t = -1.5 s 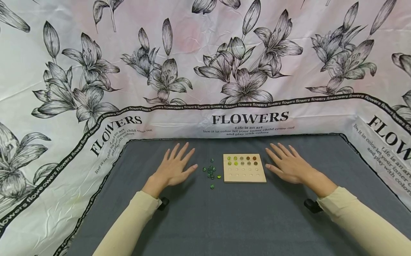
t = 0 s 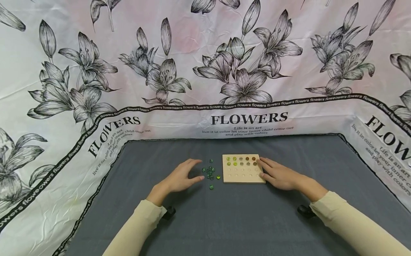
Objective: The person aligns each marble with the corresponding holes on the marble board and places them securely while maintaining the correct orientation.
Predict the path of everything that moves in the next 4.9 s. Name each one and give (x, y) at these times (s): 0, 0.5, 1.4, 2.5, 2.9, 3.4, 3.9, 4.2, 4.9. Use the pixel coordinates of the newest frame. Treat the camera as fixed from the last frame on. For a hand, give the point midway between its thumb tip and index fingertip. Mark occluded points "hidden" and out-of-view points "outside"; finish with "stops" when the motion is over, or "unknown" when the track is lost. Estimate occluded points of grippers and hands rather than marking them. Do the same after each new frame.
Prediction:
green glass marble: (212, 178) (212, 178) (213, 177) (217, 169) (224, 166) (231, 165) (241, 166) (246, 167) (253, 169)
left hand: (206, 168) (212, 176) (218, 177) (221, 168) (228, 166) (235, 165) (245, 165) (250, 167) (257, 168)

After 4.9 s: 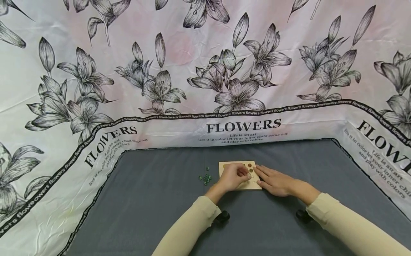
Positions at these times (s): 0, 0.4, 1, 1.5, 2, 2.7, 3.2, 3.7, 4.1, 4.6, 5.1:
left hand: (253, 174) (254, 173) (255, 174) (255, 173) (253, 170) (233, 168) (219, 174) (217, 181) stops

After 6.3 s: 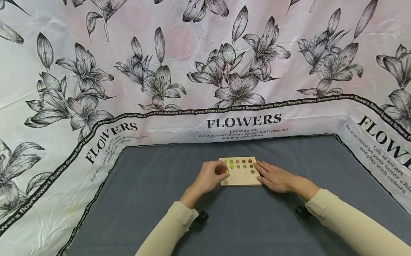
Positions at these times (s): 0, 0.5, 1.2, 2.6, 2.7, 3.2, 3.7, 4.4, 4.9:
yellow-green glass marble: (227, 172) (234, 172) (245, 173) (253, 177) stops
left hand: (232, 172) (239, 172) (250, 173) (256, 176) (256, 177) (251, 176) (239, 173) (214, 172) (206, 173)

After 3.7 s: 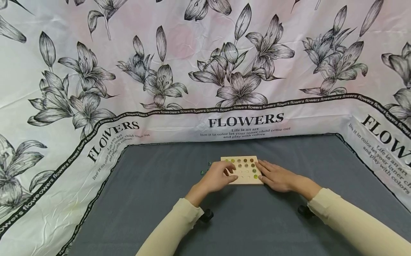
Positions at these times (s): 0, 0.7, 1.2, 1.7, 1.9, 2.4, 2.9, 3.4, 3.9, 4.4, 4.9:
green glass marble: (202, 173) (202, 173) (202, 173) (202, 173) (202, 173) (202, 172) (202, 173) (204, 169) (214, 169) (223, 167) (232, 168)
left hand: (240, 173) (216, 171) (207, 172) (206, 172) (206, 171) (206, 173) (206, 173) (208, 169) (218, 168) (227, 167) (236, 168)

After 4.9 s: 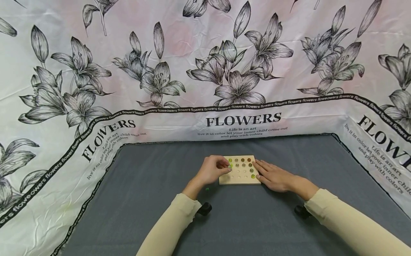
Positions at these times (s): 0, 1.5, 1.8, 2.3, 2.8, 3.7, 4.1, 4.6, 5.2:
green glass marble: (229, 167) (245, 170) stops
left hand: (234, 167) (248, 169) (247, 169) (240, 166) (223, 162) (210, 173) (211, 185) (212, 189) (212, 190)

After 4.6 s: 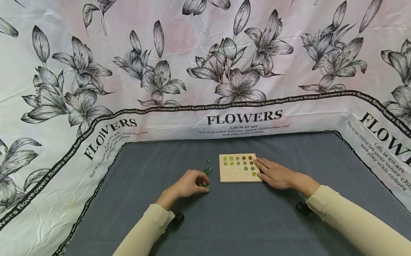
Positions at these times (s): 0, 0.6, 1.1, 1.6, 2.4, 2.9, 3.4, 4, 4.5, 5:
green glass marble: (208, 187) (208, 187) (213, 183) (222, 179) (232, 174) (238, 173) (244, 173) (247, 174) stops
left hand: (213, 187) (213, 188) (218, 183) (227, 179) (237, 175) (243, 173) (248, 173) (250, 173) (251, 174) (246, 172)

